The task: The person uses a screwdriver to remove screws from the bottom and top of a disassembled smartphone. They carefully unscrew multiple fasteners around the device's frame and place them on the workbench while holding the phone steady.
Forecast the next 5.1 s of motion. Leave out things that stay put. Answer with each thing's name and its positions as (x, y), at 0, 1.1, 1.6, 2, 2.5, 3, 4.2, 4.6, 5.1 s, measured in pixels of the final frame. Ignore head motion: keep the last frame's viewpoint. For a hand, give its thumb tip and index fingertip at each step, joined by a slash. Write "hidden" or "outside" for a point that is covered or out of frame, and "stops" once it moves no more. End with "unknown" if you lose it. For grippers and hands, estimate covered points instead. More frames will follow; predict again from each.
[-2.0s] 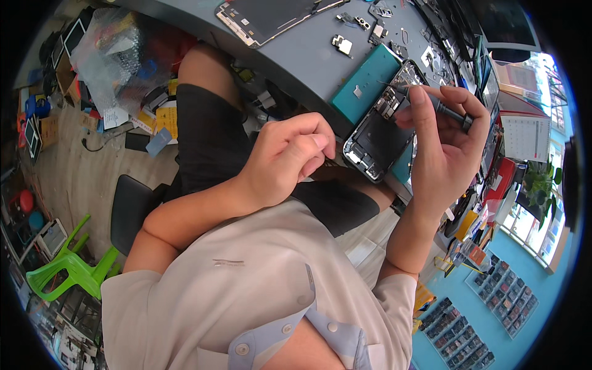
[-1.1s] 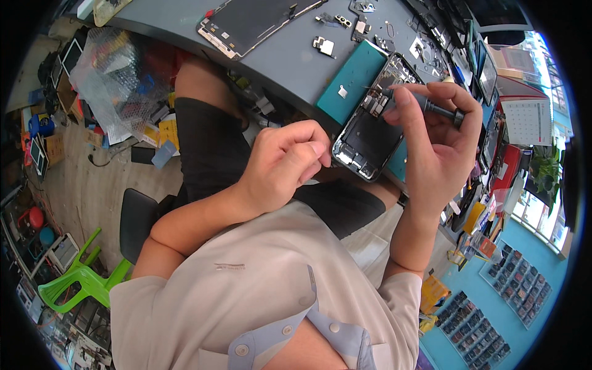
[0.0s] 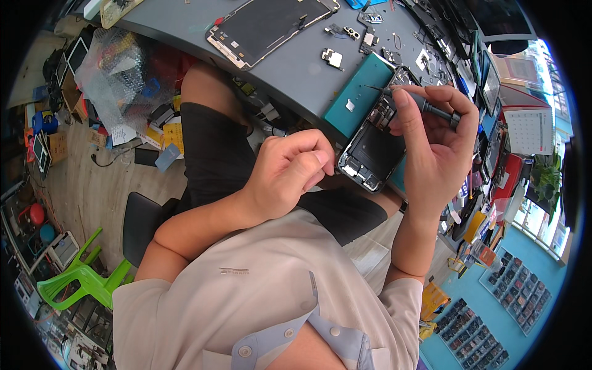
gray precision screwdriver: (418, 104) (419, 108) (426, 118) (422, 119) (422, 119) (422, 119) (420, 194) (405, 198) (400, 193)
left hand: (319, 154)/(321, 172) (317, 149)/(319, 160) (348, 98)/(355, 86) (350, 99)/(357, 88) (348, 97)/(360, 88) (347, 97)/(358, 88) (321, 108)/(329, 101) (318, 137)/(318, 131) (335, 155)/(330, 165)
right hand: (399, 97)/(429, 88) (400, 104)/(431, 93) (405, 115)/(439, 104) (405, 117)/(440, 108) (407, 116)/(441, 108) (401, 119)/(440, 107) (395, 187)/(446, 182) (374, 193)/(423, 188) (371, 191)/(420, 184)

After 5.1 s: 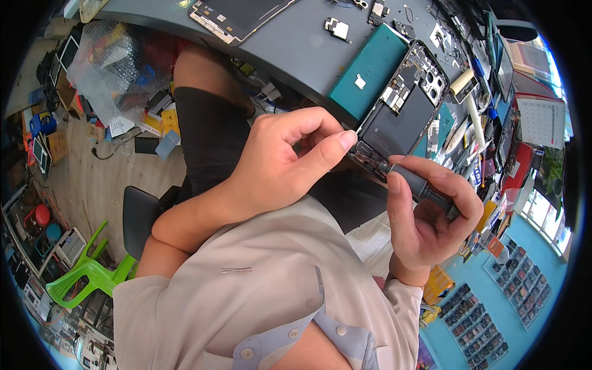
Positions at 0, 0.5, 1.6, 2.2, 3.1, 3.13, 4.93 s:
gray precision screwdriver: (415, 184) (404, 185) (398, 183) (397, 184) (395, 187) (396, 188) (433, 96)
left hand: (342, 139)/(337, 150) (346, 138)/(339, 152) (350, 137)/(343, 151) (349, 138)/(342, 152) (348, 143)/(342, 157) (348, 143)/(342, 157) (341, 125)/(342, 148)
right hand: (383, 179)/(438, 175) (372, 185)/(415, 178) (366, 191)/(410, 160) (366, 186)/(413, 162) (356, 197)/(408, 168) (363, 197)/(411, 170) (408, 87)/(446, 81)

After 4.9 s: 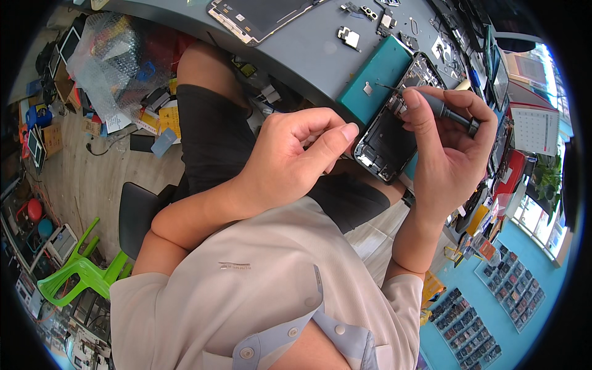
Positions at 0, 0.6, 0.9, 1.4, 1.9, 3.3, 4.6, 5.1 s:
gray precision screwdriver: (434, 105) (452, 149) (431, 189) (424, 190) (422, 189) (406, 193) stops
left hand: (348, 128)/(347, 151) (351, 136)/(348, 155) (355, 145)/(347, 163) (357, 144)/(350, 165) (356, 144)/(349, 164) (356, 155)/(339, 166) (353, 141)/(350, 164) (348, 138)/(347, 164)
right hand: (412, 96)/(447, 91) (427, 138)/(473, 136) (402, 185)/(453, 180) (391, 185)/(443, 183) (389, 184)/(443, 181) (377, 189)/(424, 184) (382, 192)/(426, 175) (373, 188)/(417, 173)

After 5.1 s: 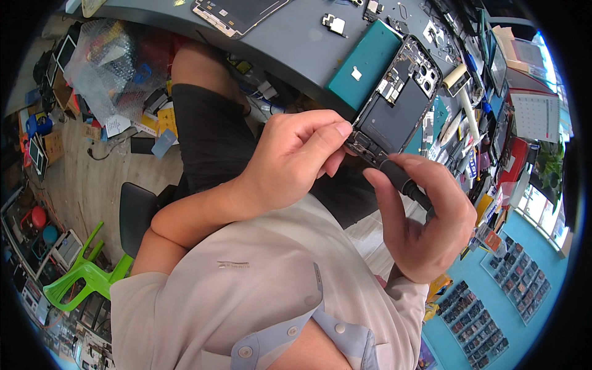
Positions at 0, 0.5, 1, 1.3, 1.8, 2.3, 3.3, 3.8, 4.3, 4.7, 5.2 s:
gray precision screwdriver: (400, 179) (442, 94) (432, 85) (431, 86) (435, 89) (418, 176) (407, 171) (387, 169) (390, 170) (389, 171) (384, 171)
right hand: (369, 177)/(412, 158) (414, 88)/(455, 82) (403, 77)/(439, 73) (404, 78)/(440, 75) (412, 79)/(447, 78) (384, 175)/(438, 170) (377, 169)/(428, 164) (353, 174)/(402, 148) (358, 173)/(399, 151) (348, 181)/(403, 153) (357, 170)/(401, 148)

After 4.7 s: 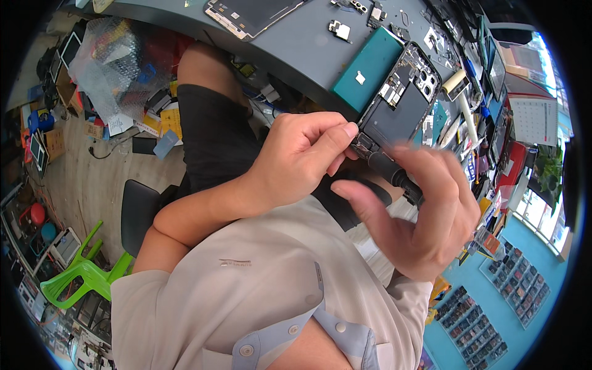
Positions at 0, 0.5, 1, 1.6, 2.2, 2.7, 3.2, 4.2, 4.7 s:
gray precision screwdriver: (388, 168) (384, 169) (379, 168) (380, 168) (469, 184) (470, 191) stops
small front camera module with flex cable: (352, 6) (352, 6) (352, 6) (352, 6) (352, 6) (352, 6) (348, 5) (406, 36) (416, 57)
left hand: (350, 127)/(344, 156) (349, 125)/(342, 156) (348, 126)/(340, 156) (347, 123)/(338, 154) (334, 117)/(336, 142) (318, 20)/(326, 9) (317, 6)/outside (370, 27)/(404, 29) (375, 50)/(411, 51)
right hand: (350, 179)/(402, 151) (359, 168)/(400, 146) (355, 164)/(391, 144) (355, 163)/(397, 142) (454, 171)/(483, 184) (472, 179)/(478, 182) (469, 178)/(475, 180) stops

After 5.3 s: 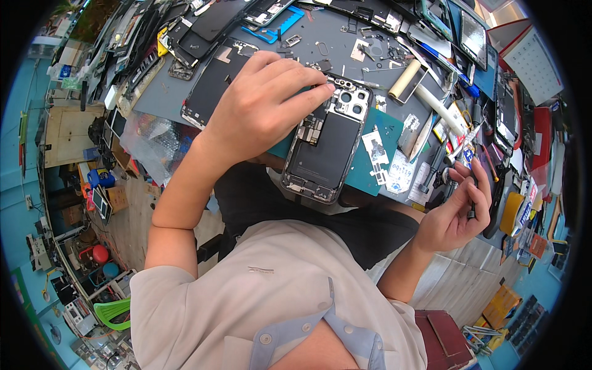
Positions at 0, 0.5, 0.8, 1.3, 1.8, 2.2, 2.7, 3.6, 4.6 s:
gray precision screwdriver: (471, 198) (471, 198) (471, 197) (471, 198) (471, 196) (471, 195) (480, 195) (371, 237) (379, 254)
opened smartphone chassis: (327, 137) (327, 137) (327, 137) (327, 137) (327, 137) (327, 137) (331, 135) (340, 201) (317, 247)
small front camera module with flex cable: (339, 84) (340, 84) (342, 84) (343, 85) (342, 83) (344, 85) (344, 85) (363, 154) (324, 223)
left hand: (306, 101)/(327, 88) (308, 102)/(332, 89) (307, 99)/(332, 88) (310, 98)/(333, 89) (309, 99)/(334, 90) (304, 88)/(323, 75) (282, 161)/(280, 169) (294, 254)/(307, 242) (303, 246)/(314, 225)

